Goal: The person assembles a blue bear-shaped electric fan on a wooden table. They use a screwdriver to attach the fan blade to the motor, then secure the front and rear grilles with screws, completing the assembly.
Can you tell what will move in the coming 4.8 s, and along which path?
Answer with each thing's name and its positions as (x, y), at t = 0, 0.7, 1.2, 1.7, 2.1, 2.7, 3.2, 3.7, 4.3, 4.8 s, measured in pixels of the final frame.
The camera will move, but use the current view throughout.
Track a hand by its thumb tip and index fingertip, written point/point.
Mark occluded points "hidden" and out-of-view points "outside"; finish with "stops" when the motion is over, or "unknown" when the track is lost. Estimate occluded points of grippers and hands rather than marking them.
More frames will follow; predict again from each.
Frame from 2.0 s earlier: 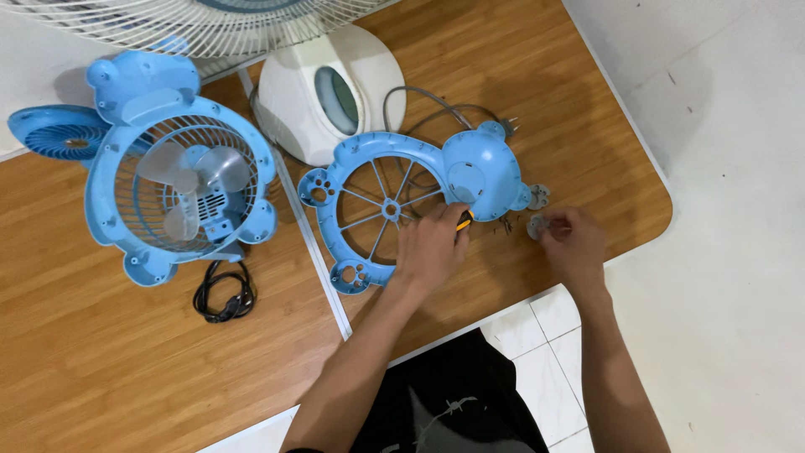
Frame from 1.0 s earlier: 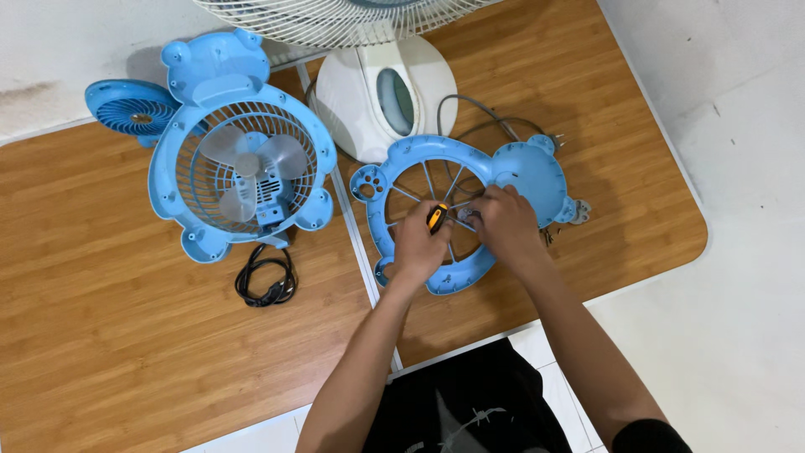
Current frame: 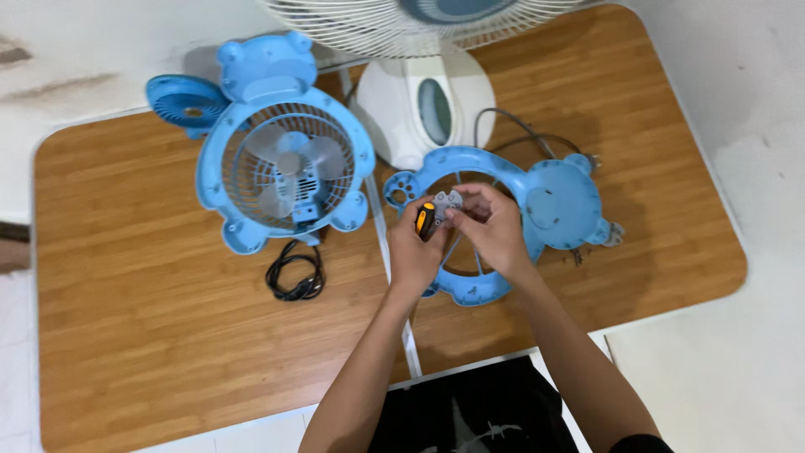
black and orange screwdriver: (425, 219) (396, 237) (404, 240) (406, 239) (405, 239) (405, 241) (403, 231) stops
gray paw-shaped plastic insert: (447, 205) (419, 200) (410, 205) (406, 204) stops
left hand: (449, 221)/(434, 199) (406, 243)/(394, 224) (411, 246)/(401, 229) (409, 247)/(399, 219) (409, 249)/(397, 219) (411, 248)/(401, 221) (409, 244)/(394, 211) (407, 242)/(397, 215) (410, 243)/(401, 215) (411, 244)/(404, 210)
right hand: (449, 213)/(455, 190) (423, 206)/(425, 189) (414, 208)/(418, 193) (411, 205)/(408, 196) (409, 209)/(408, 201) (410, 209)/(410, 205) (410, 211)/(411, 204) (411, 211)/(412, 204) (419, 210)/(414, 199) (420, 212)/(413, 202)

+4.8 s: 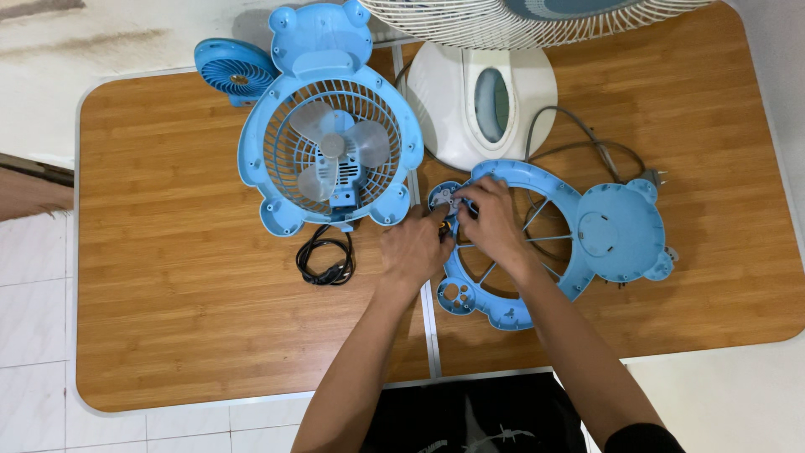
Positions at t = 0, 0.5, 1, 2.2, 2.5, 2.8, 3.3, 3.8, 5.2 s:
black and orange screwdriver: (444, 229) (444, 229) (444, 229) (446, 226) (447, 227) (445, 225) (451, 234) (598, 250) (571, 224)
left hand: (449, 240)/(445, 204) (448, 238)/(444, 206) (448, 242)/(445, 202) (448, 240)/(443, 207) (452, 238)/(445, 205) (449, 235)/(443, 205) (457, 248)/(436, 219) (585, 268)/(593, 240) (574, 235)/(579, 211)
right hand: (463, 207)/(456, 196) (455, 205)/(451, 196) (457, 207)/(455, 198) (457, 197)/(472, 181) (455, 203)/(472, 181) (450, 201)/(467, 181) (475, 199)/(476, 183) (644, 251)/(652, 247) (636, 252)/(647, 256)

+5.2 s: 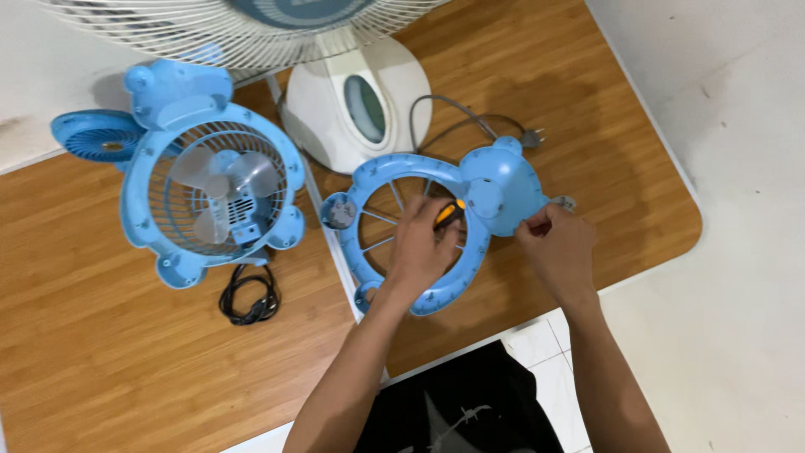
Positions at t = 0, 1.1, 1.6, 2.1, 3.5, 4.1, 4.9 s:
black and orange screwdriver: (449, 214) (304, 197) (315, 203) (317, 204) (329, 197) (328, 191) (322, 196)
left hand: (455, 223)/(453, 201) (316, 198)/(290, 180) (330, 210)/(309, 189) (330, 211)/(312, 190) (322, 207)/(336, 182) (342, 192)/(321, 183) (343, 195)/(320, 187)
right hand: (520, 224)/(531, 225) (351, 218)/(348, 211) (352, 218)/(349, 211) (351, 220)/(350, 212) (341, 212)/(338, 202) stops

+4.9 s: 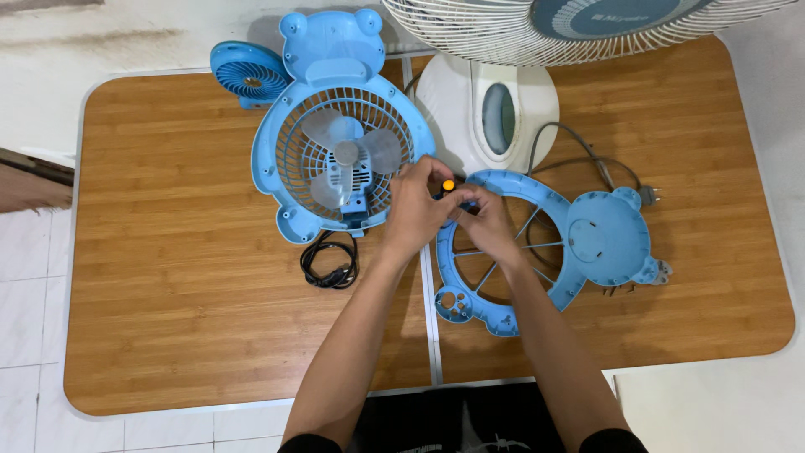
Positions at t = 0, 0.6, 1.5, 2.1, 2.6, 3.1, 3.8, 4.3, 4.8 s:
left hand: (469, 193)/(447, 180) (462, 197)/(465, 176) (466, 192)/(455, 175) (455, 194)/(462, 179) (465, 199)/(448, 182) (456, 200)/(456, 183) (463, 199)/(449, 189) (455, 203)/(466, 184) (467, 199)/(448, 181)

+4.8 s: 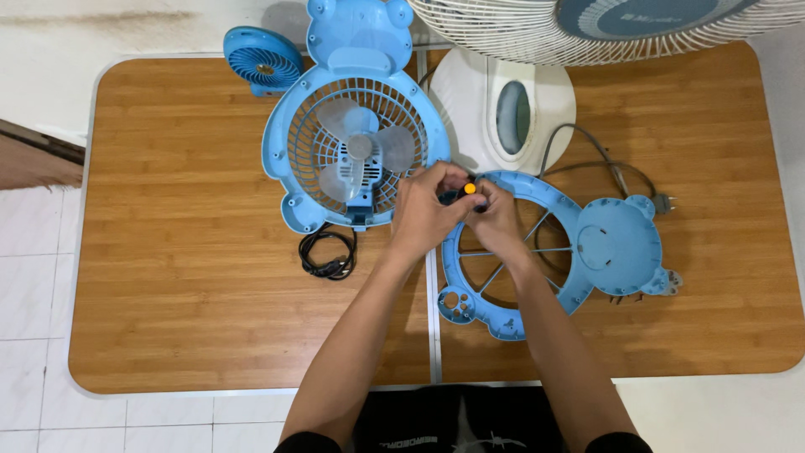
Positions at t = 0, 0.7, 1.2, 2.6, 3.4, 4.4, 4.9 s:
left hand: (482, 198)/(463, 179) (471, 202)/(479, 185) (475, 197)/(456, 192) (461, 195)/(468, 181) (468, 192)/(449, 179) (465, 188)/(447, 180) (461, 198)/(465, 184)
right hand: (457, 207)/(468, 204) (460, 204)/(458, 198) (455, 208)/(462, 203) (459, 201)/(454, 198) (454, 198)/(455, 200) (454, 203)/(448, 198) (448, 202)/(449, 186)

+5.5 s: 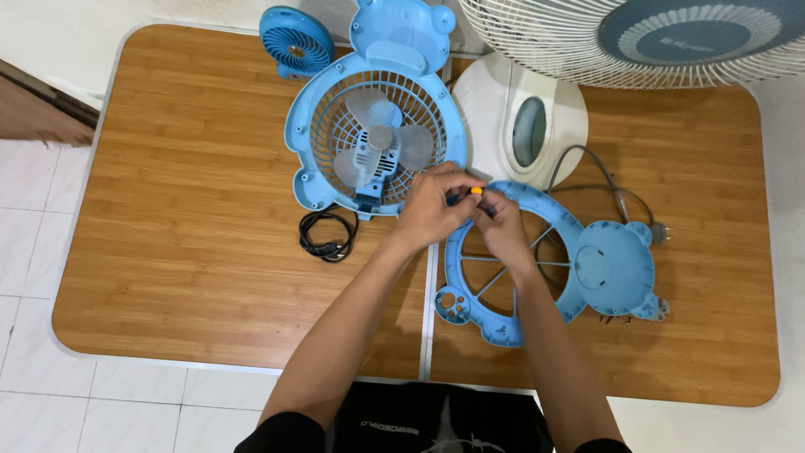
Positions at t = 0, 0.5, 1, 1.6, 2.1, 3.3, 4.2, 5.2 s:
blue bear-shaped front grille: (536, 262) (534, 263) (537, 268) (539, 268) (543, 243) (545, 236) stops
black and orange screwdriver: (474, 193) (474, 195) (479, 209) (442, 259) (441, 250) (627, 300) (644, 296) (460, 260)
gray paw-shaped plastic insert: (662, 310) (662, 310) (662, 310) (662, 310) (662, 310) (661, 303) (624, 265) (473, 252)
left hand: (474, 197)/(481, 183) (474, 199)/(485, 183) (478, 221)/(492, 194) (497, 293)/(507, 260) (505, 276)/(502, 260) (610, 298)/(632, 288) (652, 309)/(659, 279) (471, 268)/(471, 250)
right hand: (465, 207)/(464, 202) (463, 209)/(466, 204) (483, 237)/(489, 211) (519, 285)/(514, 255) (522, 260)/(522, 232) (686, 314)/(716, 305) (658, 288)/(669, 276) (485, 271)/(482, 253)

